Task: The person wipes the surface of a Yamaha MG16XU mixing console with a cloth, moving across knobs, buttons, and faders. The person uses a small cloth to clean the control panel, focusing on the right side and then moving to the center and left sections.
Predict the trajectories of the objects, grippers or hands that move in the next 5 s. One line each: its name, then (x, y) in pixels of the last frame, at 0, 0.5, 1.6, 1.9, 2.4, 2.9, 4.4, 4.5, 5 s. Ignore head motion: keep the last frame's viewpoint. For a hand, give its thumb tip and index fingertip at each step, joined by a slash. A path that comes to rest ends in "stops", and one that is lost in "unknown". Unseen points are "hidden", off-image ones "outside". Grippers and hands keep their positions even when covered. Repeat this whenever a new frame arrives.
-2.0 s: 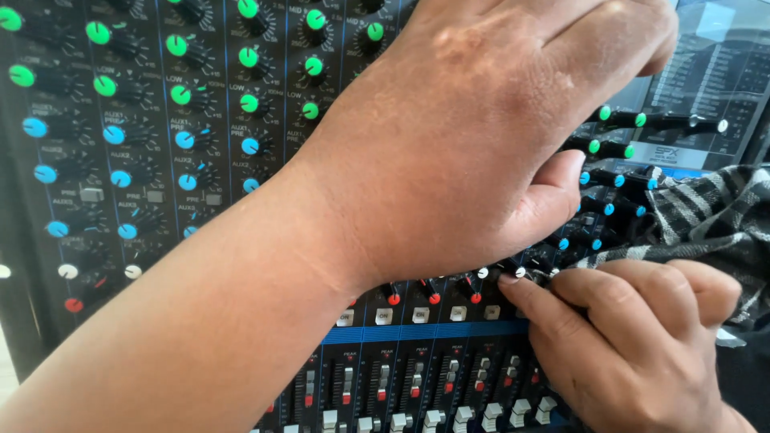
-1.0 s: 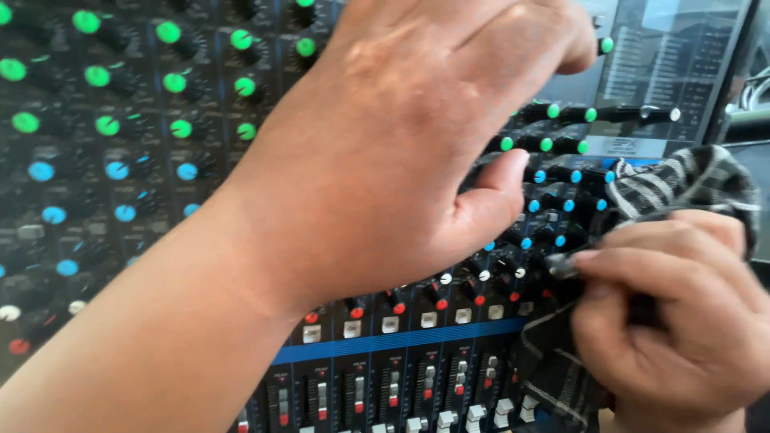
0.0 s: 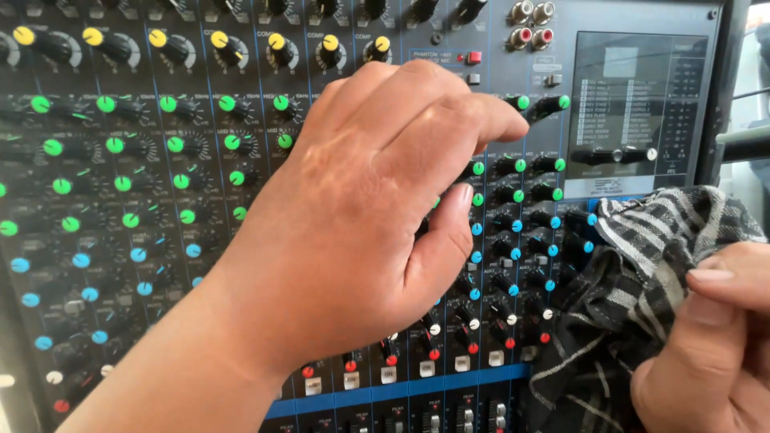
black and white plaid cloth: (644, 277) (652, 245) (649, 238) (646, 239) (661, 234) (666, 236) (666, 239) (663, 240) (683, 245)
left hand: (447, 197)/(509, 137) (449, 209)/(501, 139) (449, 221)/(495, 140) (456, 221)/(500, 143) (450, 231)/(492, 163) (462, 219)/(502, 149) (464, 217)/(507, 139) (462, 219)/(506, 142) (463, 218)/(511, 150)
right hand: (710, 283)/(689, 280) (534, 333)/(541, 344) (611, 286)/(596, 312) (576, 312)/(572, 319) (561, 295)/(563, 300) (524, 332)/(535, 277) (527, 320)/(523, 305) (531, 311)/(523, 310) (524, 304)/(529, 309)

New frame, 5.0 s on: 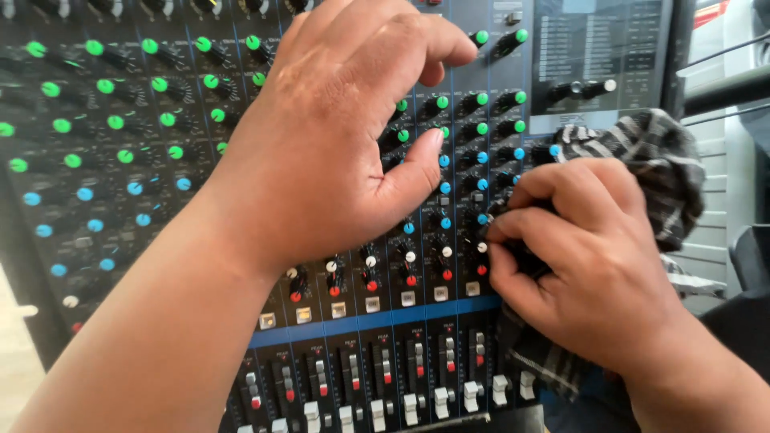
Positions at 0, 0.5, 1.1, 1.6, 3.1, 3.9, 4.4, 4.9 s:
black and white plaid cloth: (632, 162) (554, 327) (638, 155) (554, 317) (684, 346) (602, 334) (595, 312) (578, 336)
left hand: (425, 141)/(457, 66) (432, 156)/(460, 97) (433, 153)/(458, 98) (435, 158)/(462, 105) (429, 154)/(452, 109) (440, 156)/(456, 112) (436, 163)/(454, 117) (438, 162)/(451, 115)
right hand: (494, 234)/(498, 237) (505, 205)/(511, 195) (492, 240)/(497, 240) (509, 202)/(516, 195) outside (568, 194)/(563, 187) (586, 157)/(588, 147) (540, 172)/(538, 173)

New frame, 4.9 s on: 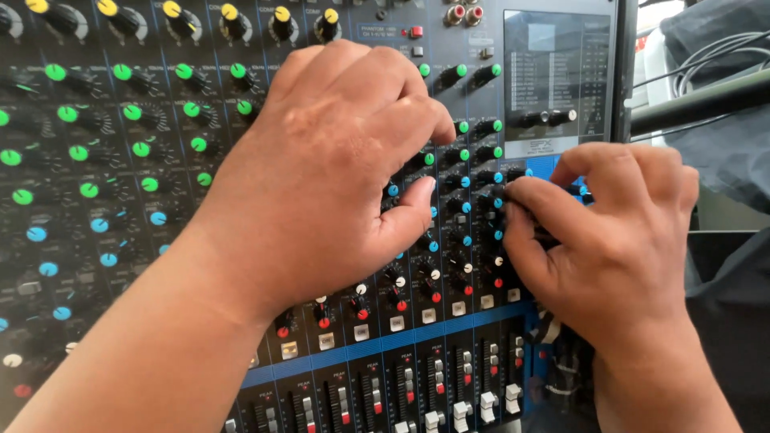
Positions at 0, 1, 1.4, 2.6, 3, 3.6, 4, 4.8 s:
black and white plaid cloth: (559, 349) (560, 336) (567, 298) (572, 297) (577, 299) (584, 290) (613, 262) (577, 313)
right hand: (514, 194)/(512, 194) (513, 191)/(512, 193) (576, 199)/(580, 196) (558, 188)/(556, 182) (599, 184)/(583, 183) (649, 176)/(628, 170) (705, 142)/(705, 134) (561, 147)/(556, 138)

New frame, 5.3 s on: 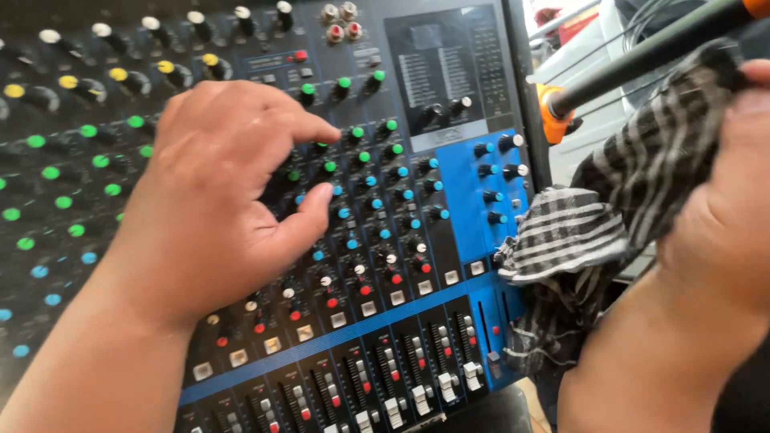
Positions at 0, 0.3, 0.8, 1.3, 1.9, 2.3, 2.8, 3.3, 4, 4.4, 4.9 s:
black and white plaid cloth: (596, 223) (543, 262) (539, 245) (523, 233) (521, 206) (519, 219) (522, 211) (528, 237) (517, 223) (519, 231) (519, 233)
left hand: (320, 190)/(329, 141) (322, 189)/(326, 144) (327, 184)/(325, 143) (318, 210)/(316, 149) (327, 194)/(321, 145) (319, 209)/(318, 159) (327, 199)/(325, 150) (327, 194)/(325, 146) (325, 199)/(324, 149) (326, 197)/(324, 147) (327, 192)/(325, 147)
right hand: (754, 96)/(745, 72) (562, 191)/(558, 162) (568, 180)/(568, 201) (540, 208)/(518, 180) (486, 244)/(496, 158) (473, 260)/(496, 190) (466, 260)/(498, 171) (541, 209)/(534, 213) (509, 193)/(511, 165) (504, 199)/(512, 169) (499, 201)/(509, 171)

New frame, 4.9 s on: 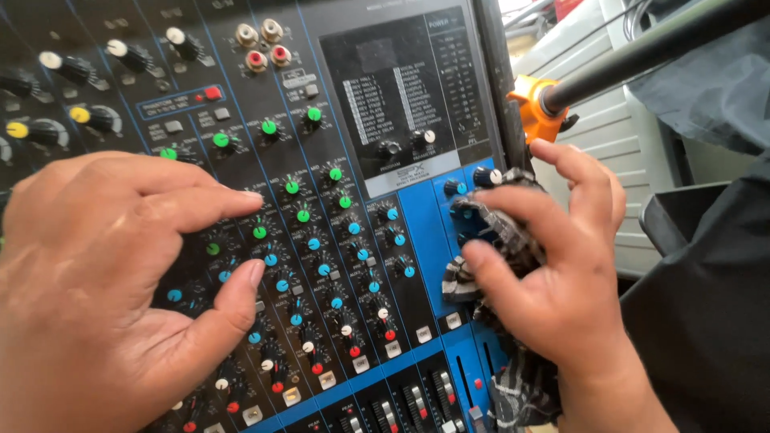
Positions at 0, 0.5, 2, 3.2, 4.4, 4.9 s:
black and white plaid cloth: (493, 283) (493, 285) (497, 284) (482, 260) (497, 262) (481, 267)
right hand: (470, 245)/(481, 207) (474, 240)/(492, 198) (517, 164)/(472, 158) (488, 257)/(460, 200) (568, 202)/(513, 180) (481, 210)/(477, 216)

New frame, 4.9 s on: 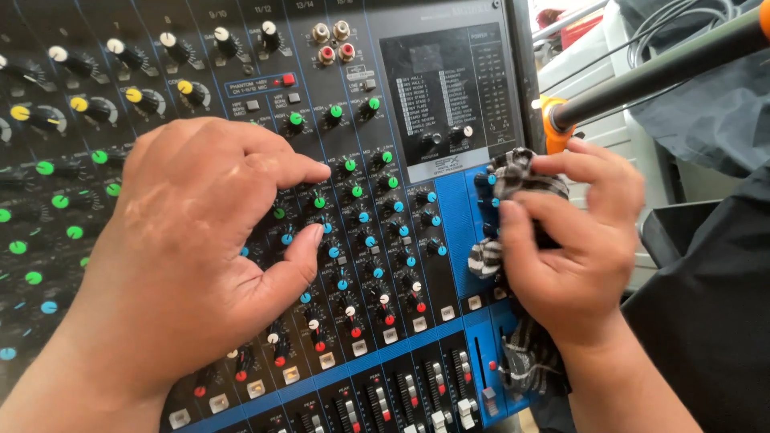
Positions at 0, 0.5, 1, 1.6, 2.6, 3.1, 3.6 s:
black and white plaid cloth: (508, 253) (493, 231) (499, 234) (552, 238) (524, 264) (524, 333) (538, 337)
right hand: (511, 201)/(506, 207) (452, 244)/(460, 198) (501, 225)/(484, 226) (689, 203)/(660, 201) (548, 185)/(535, 196) (521, 174)/(514, 194) (539, 174)/(532, 201)

